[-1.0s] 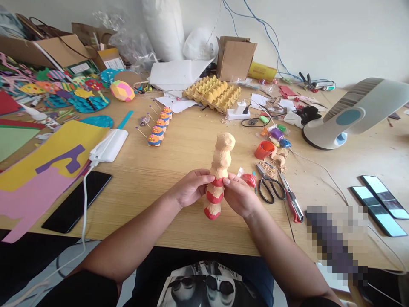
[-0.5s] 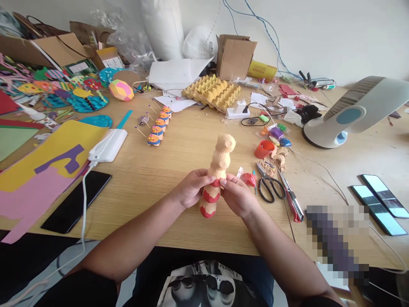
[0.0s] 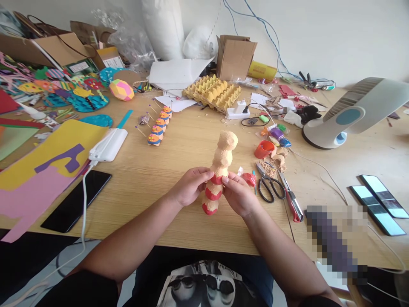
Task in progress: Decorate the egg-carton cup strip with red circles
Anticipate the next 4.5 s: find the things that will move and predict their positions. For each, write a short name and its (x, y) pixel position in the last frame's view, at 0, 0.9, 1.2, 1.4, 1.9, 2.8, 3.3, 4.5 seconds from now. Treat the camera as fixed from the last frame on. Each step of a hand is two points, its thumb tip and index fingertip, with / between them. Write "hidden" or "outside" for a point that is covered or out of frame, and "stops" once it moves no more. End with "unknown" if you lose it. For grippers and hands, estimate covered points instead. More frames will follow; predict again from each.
right hand: (222, 177)/(218, 180) (221, 176)/(217, 178) (223, 174)/(218, 175) (222, 175)/(217, 176) (222, 175)/(216, 176) (220, 177)/(224, 160) (222, 176)/(226, 166) (225, 179)/(223, 164)

